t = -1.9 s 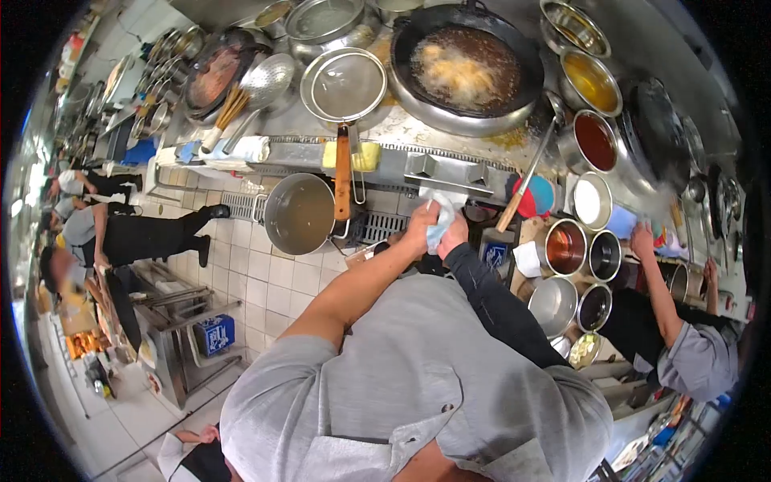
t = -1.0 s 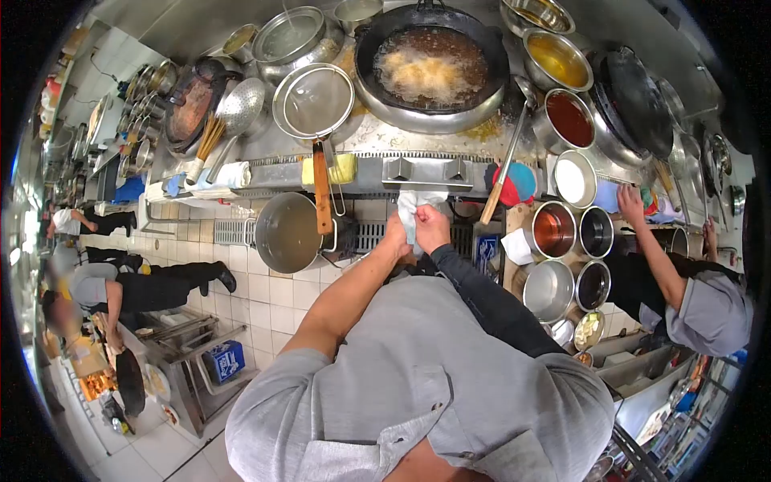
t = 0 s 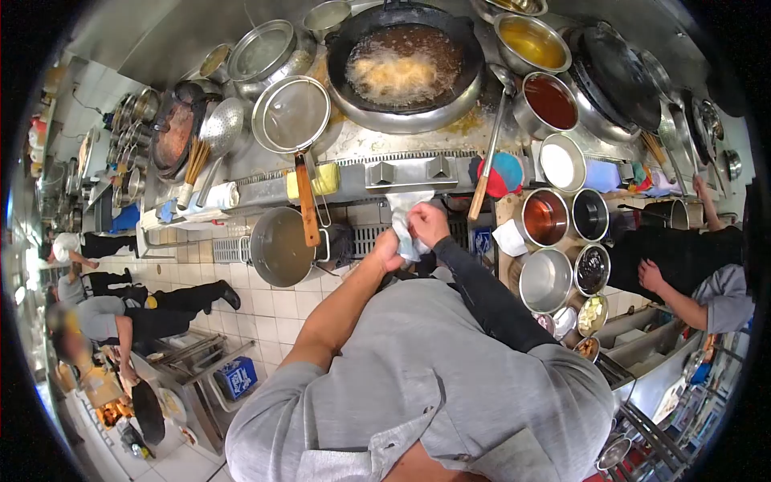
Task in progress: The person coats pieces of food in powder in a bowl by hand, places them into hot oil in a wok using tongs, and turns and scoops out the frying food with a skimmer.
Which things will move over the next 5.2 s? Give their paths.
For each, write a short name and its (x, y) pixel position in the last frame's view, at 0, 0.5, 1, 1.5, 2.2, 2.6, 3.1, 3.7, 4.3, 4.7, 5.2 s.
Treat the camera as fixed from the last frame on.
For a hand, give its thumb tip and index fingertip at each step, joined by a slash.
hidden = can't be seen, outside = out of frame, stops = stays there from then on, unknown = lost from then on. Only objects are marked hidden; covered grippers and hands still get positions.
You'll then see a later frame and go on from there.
white cloth towel: (407, 222) (415, 226) (422, 222) (409, 205) stops
mesh skimmer with metal handle: (292, 114) (292, 114) (292, 114) (289, 115) (386, 44) (400, 44) (453, 45) (426, 53) (438, 31) (405, 44) (463, 23)
left hand: (403, 220)/(414, 221) (425, 241)/(428, 228) (385, 249)/(389, 249) (308, 252)/(306, 236) unknown
right hand: (409, 215)/(410, 218) (431, 218)/(422, 222) (432, 232)/(438, 229) (310, 202)/(310, 210) (445, 173)/(444, 148) (454, 136)/(450, 118) (473, 128)/(471, 114) (458, 137)/(456, 126) (472, 125)/(470, 110) (445, 143)/(442, 125) (486, 106)/(485, 92)

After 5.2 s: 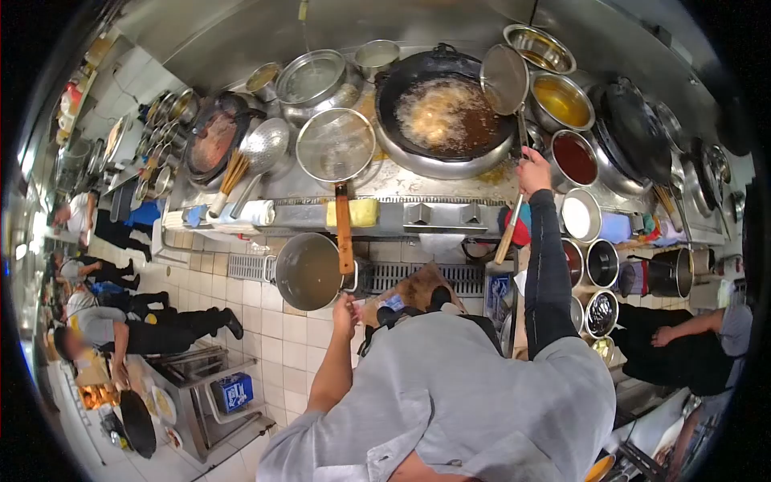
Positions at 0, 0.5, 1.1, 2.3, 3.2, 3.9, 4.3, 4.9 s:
mesh skimmer with metal handle: (504, 80) (462, 93) (443, 108) (457, 111) (492, 89) (447, 68) (348, 71) (338, 125)
left hand: (344, 294)/(353, 299) (358, 328)/(359, 330) (355, 331)/(356, 333) (356, 329)/(356, 331) (357, 329)/(358, 331) (350, 341)/(351, 343) (343, 345)/(347, 347) (345, 339)/(347, 340)
right hand: (522, 161)/(521, 149) (493, 163)/(489, 153) (492, 197)/(486, 181) (510, 209)/(507, 192) (523, 191)/(522, 176) (461, 155)/(461, 142) (374, 139)/(374, 124) (378, 223)/(375, 210)

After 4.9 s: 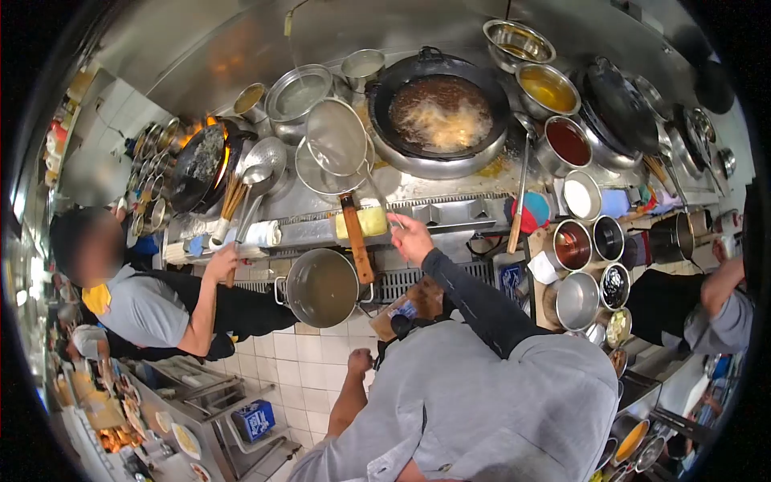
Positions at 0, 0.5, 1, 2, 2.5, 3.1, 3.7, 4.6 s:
white cloth towel: (452, 243) (452, 243) (452, 243) (452, 243) (450, 242) (452, 265) (446, 279) (450, 261)
mesh skimmer with metal handle: (336, 137) (451, 106) (437, 70) (336, 157) stops
left hand: (368, 351)/(370, 351) (374, 345)/(378, 346) (373, 340)/(374, 341) (374, 352)/(375, 356) (394, 350)/(394, 354) (455, 307)/(455, 304) (438, 311)/(434, 308) (461, 283)/(455, 273)
right hand: (394, 228)/(388, 216) (529, 214)/(525, 196) (485, 169)/(483, 154) (430, 257)/(432, 264) (450, 254)/(451, 256) (447, 273)/(441, 276) (443, 312)/(433, 312) (456, 281)/(451, 284)

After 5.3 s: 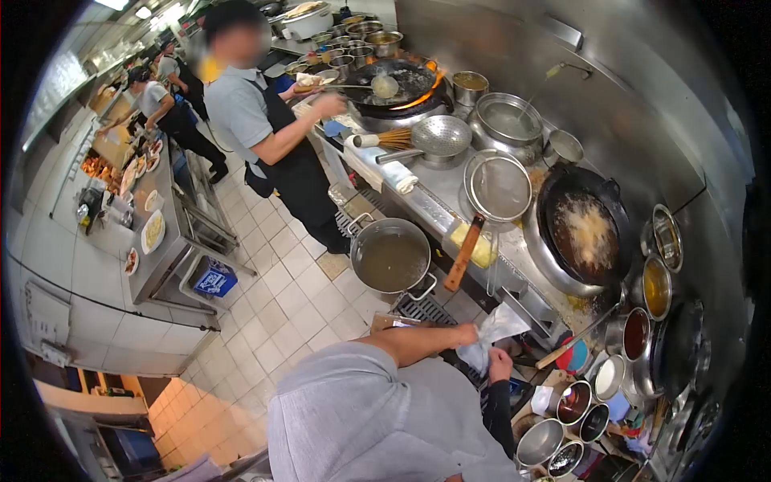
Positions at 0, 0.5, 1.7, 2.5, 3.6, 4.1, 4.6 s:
white cloth towel: (490, 335) (481, 334) (472, 315) (501, 321) stops
left hand: (478, 336)/(476, 335) (425, 344)/(420, 347) (413, 328)/(406, 329) (412, 351)/(409, 348) (379, 329)/(376, 327) (362, 337)/(361, 333) (360, 345)/(360, 339)
right hand: (491, 351)/(491, 349) (436, 406)/(431, 407) (391, 439)/(390, 439) (380, 471)/(375, 473) (368, 474)/(362, 474) stops

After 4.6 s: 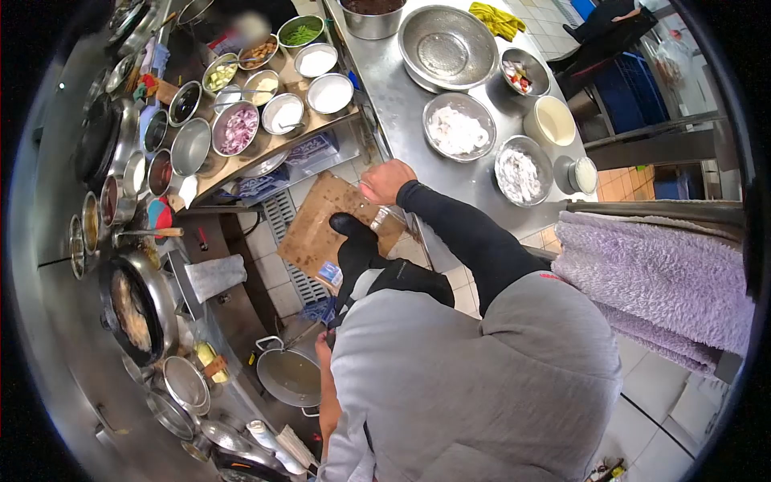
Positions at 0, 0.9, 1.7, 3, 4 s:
mesh skimmer with metal handle: (187, 386) (187, 386) (187, 386) (180, 386) (111, 289)
left hand: (334, 332)/(333, 335) (331, 325)/(334, 329) (331, 331)/(333, 333) (260, 349)/(263, 340) (271, 345)/(273, 339)
right hand: (365, 187)/(377, 185) (355, 189)/(367, 186) (352, 192)/(366, 188) (182, 363)/(187, 361) (120, 287)/(119, 289)

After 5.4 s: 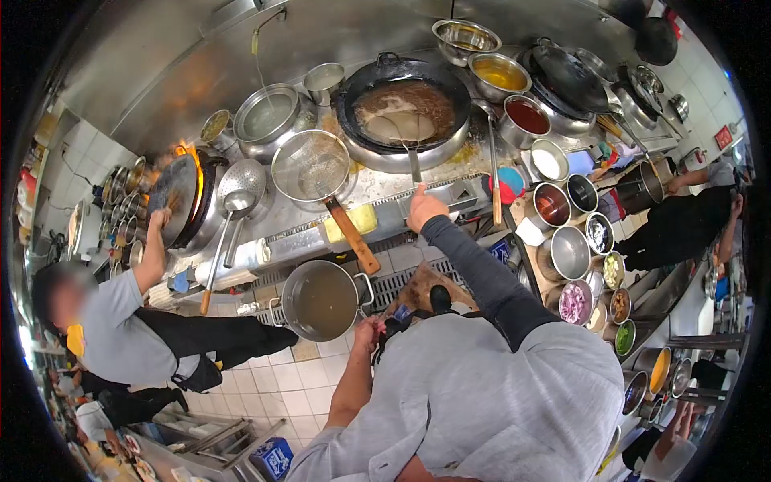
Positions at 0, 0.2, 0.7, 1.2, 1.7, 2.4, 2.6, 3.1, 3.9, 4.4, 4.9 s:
metal tongs: hidden hidden hidden (370, 296) (368, 318) (462, 396) (470, 409) (471, 436) (524, 369) (493, 182) (470, 175)
steel bowl of powder-coated food: outside outside outside outside outside outside outside outside (520, 281) (428, 168) (404, 174)
left hand: (374, 316)/(378, 317) (373, 318)/(376, 319) (371, 320)/(377, 321) (364, 303)/(354, 299) (362, 310)/(355, 311) (440, 440)/(442, 435) outside/(466, 479) outside (486, 286)/(474, 291) (418, 192)/(414, 205) (406, 203)/(406, 218)
right hand: (417, 209)/(429, 184) (396, 222)/(414, 192) (387, 222)/(411, 193) (424, 209)/(439, 195) (480, 325)/(483, 329) (448, 376)/(423, 377) (462, 410)/(445, 407) (458, 452)/(459, 443) (509, 393)/(522, 388) (533, 215)/(532, 189) (523, 184)/(510, 164)

